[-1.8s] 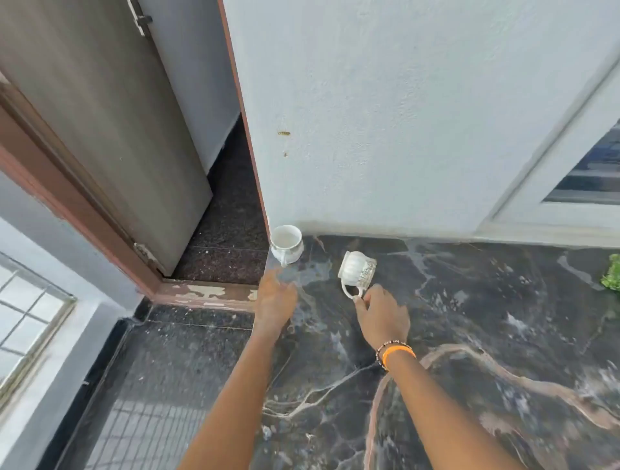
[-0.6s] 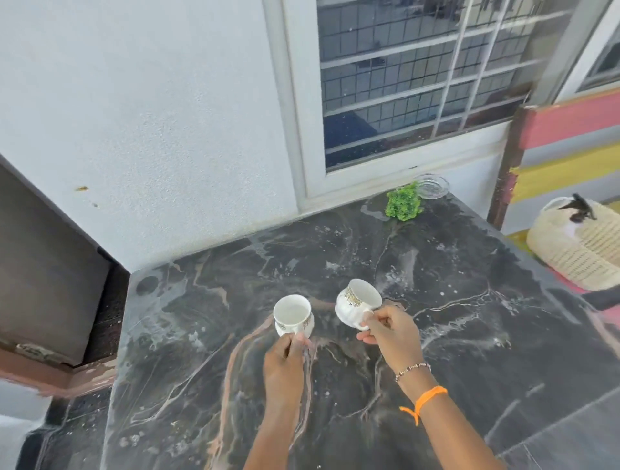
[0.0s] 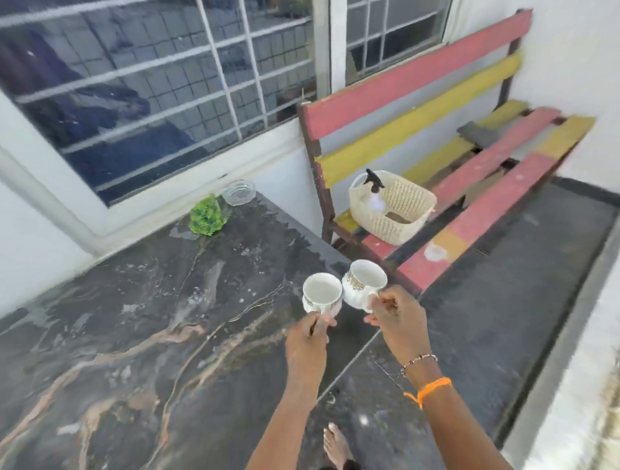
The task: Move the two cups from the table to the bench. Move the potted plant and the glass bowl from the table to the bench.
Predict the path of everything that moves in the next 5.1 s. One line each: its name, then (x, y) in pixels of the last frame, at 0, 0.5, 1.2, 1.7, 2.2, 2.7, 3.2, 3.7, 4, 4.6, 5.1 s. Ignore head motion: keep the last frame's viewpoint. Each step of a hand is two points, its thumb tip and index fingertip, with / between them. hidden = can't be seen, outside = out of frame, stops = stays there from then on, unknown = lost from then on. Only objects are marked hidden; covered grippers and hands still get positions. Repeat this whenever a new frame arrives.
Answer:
white ceramic cup: (323, 294) (420, 239) (424, 247) (424, 254) stops
white ceramic cup: (364, 283) (452, 243) (444, 241) (439, 247) stops
small green potted plant: (208, 216) (208, 216) (208, 216) (208, 216) (208, 216) (208, 216) (208, 216) (208, 216) (207, 203) (211, 206) (216, 205)
clear glass bowl: (238, 192) (238, 192) (238, 192) (238, 192) (238, 192) (238, 192) (238, 192) (238, 192) (247, 208) stops
left hand: (324, 314)/(336, 330) (421, 254)/(430, 263) (427, 259)/(432, 268) (431, 266)/(435, 271) (433, 268)/(432, 267) (383, 241)/(385, 235) (254, 240)/(250, 242) (216, 217)/(214, 222) (220, 207)/(210, 214) (205, 204)/(201, 207) (229, 215)/(213, 217)
right hand: (372, 296)/(375, 303) (456, 253)/(459, 259) (448, 251)/(452, 252) (445, 260)/(448, 259) (450, 254)/(448, 255) (383, 232)/(382, 234) (274, 222)/(264, 225) (251, 209)/(240, 196) (253, 217)/(244, 215) (256, 205)/(253, 199) (259, 204)/(261, 204)

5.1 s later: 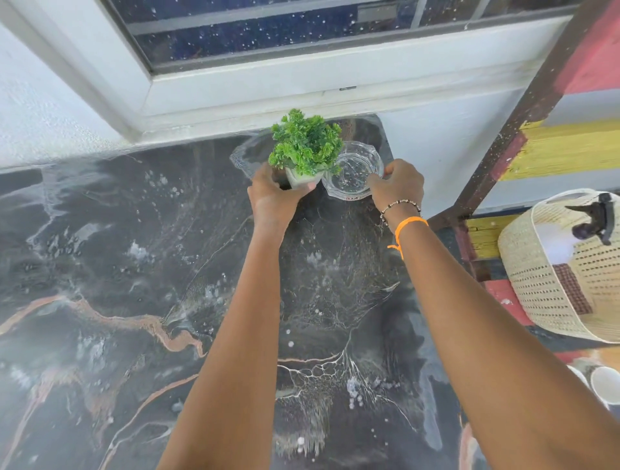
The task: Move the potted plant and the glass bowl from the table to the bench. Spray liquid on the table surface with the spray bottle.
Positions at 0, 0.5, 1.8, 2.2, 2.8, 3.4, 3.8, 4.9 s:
small green potted plant: (305, 147) (413, 214) outside outside outside stops
clear glass bowl: (352, 171) (478, 238) outside outside outside outside outside hidden
white spray bottle with black trigger: (564, 238) (564, 238) (564, 238) (564, 238) (564, 238) (564, 238) (575, 252) outside
left hand: (316, 179)/(290, 170) (437, 260)/(414, 237) outside outside/(613, 348) outside (618, 320)/outside (601, 326)/(611, 317) outside
right hand: (374, 176)/(378, 178) (510, 253)/(521, 265) outside outside outside (603, 253)/(599, 230) (601, 254)/(601, 248) outside

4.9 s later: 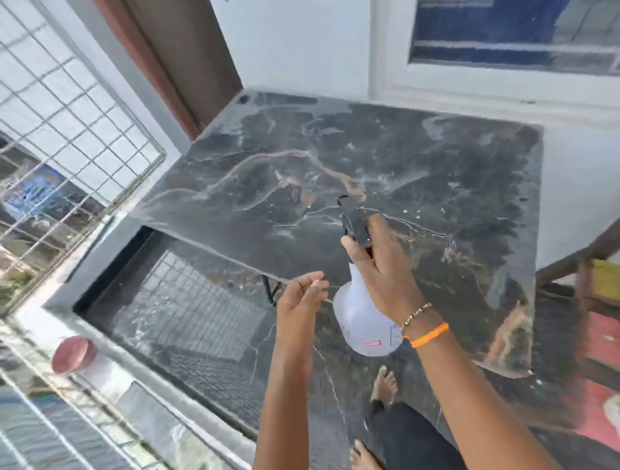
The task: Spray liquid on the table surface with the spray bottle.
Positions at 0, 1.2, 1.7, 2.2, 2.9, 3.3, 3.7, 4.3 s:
white spray bottle with black trigger: (366, 298) (235, 161) (259, 159) (287, 170) (405, 190) (384, 210) (260, 234) (271, 253)
left hand: (321, 283)/(328, 275) (208, 144)/(211, 143) (229, 142)/(235, 139) (255, 147)/(260, 144) (345, 182)/(349, 176) (327, 189)/(332, 184) (232, 221)/(221, 200) (242, 244)/(243, 212)
right hand: (343, 237)/(352, 246) (215, 99)/(220, 118) (267, 100)/(254, 117) (297, 117)/(290, 124) (438, 137)/(432, 144) (406, 152)/(403, 154) (247, 178)/(246, 179) (272, 196)/(264, 198)

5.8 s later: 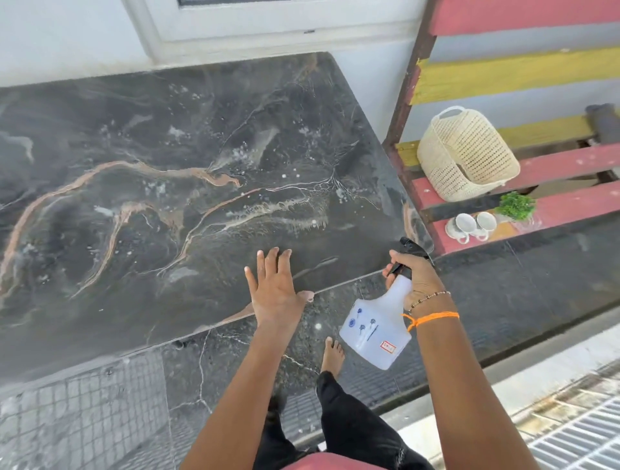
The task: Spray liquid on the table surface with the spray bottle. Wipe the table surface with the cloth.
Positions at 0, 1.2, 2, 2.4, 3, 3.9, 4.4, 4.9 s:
white spray bottle with black trigger: (383, 318) (159, 410) (482, 297) (527, 210) (496, 126) (457, 142) stops
red checkered cloth: hidden hidden (460, 174) (460, 174) (460, 174) (460, 174) (467, 160) (447, 174)
left hand: (307, 285)/(283, 244) (80, 393)/(36, 378) (447, 279)/(454, 269) (497, 205)/(509, 199) (498, 145)/(497, 144) (478, 164)/(473, 163) (475, 164)/(470, 164) (431, 172)/(444, 169)
right hand: (388, 252)/(390, 258) (66, 374)/(73, 389) (487, 228)/(484, 243) (523, 170)/(539, 182) (509, 122)/(505, 114) (475, 156)/(472, 150) (465, 163)/(478, 156) (460, 171)/(450, 173)

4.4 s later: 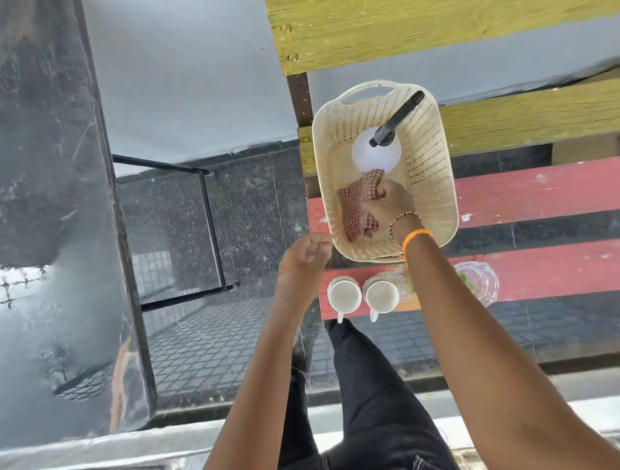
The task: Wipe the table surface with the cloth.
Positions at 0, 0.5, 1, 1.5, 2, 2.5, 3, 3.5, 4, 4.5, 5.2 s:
red checkered cloth: (359, 204) (154, 332) outside outside outside outside outside outside outside outside outside
left hand: (326, 244)/(331, 234) (132, 320)/(168, 310) outside outside outside outside outside outside outside outside outside
right hand: (364, 204)/(379, 201) (160, 342)/(150, 337) outside outside outside outside outside outside outside outside outside

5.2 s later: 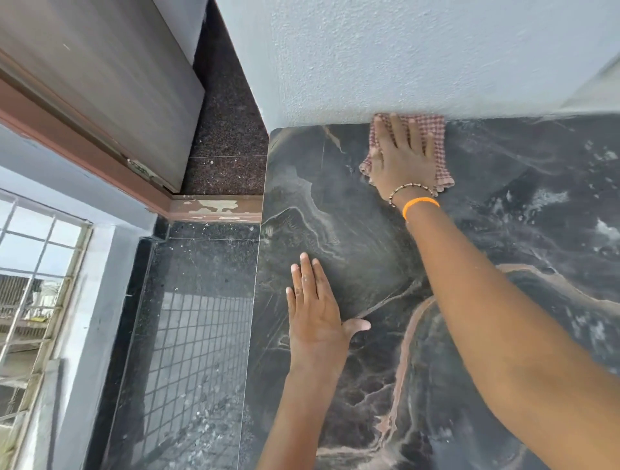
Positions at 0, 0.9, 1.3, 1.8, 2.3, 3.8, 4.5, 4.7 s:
red checkered cloth: (408, 152) (295, 257) (488, 261) (485, 313) (468, 301) (613, 231) outside outside
left hand: (368, 311)/(307, 255) (320, 370)/(260, 311) (405, 397)/(350, 313) (411, 410)/(357, 315) (468, 392)/(413, 302) (596, 326)/(536, 251) stops
right hand: (378, 154)/(380, 119) (264, 281)/(253, 245) (451, 264)/(452, 225) (441, 306)/(457, 264) (438, 325)/(424, 283) (569, 240)/(572, 196) outside outside

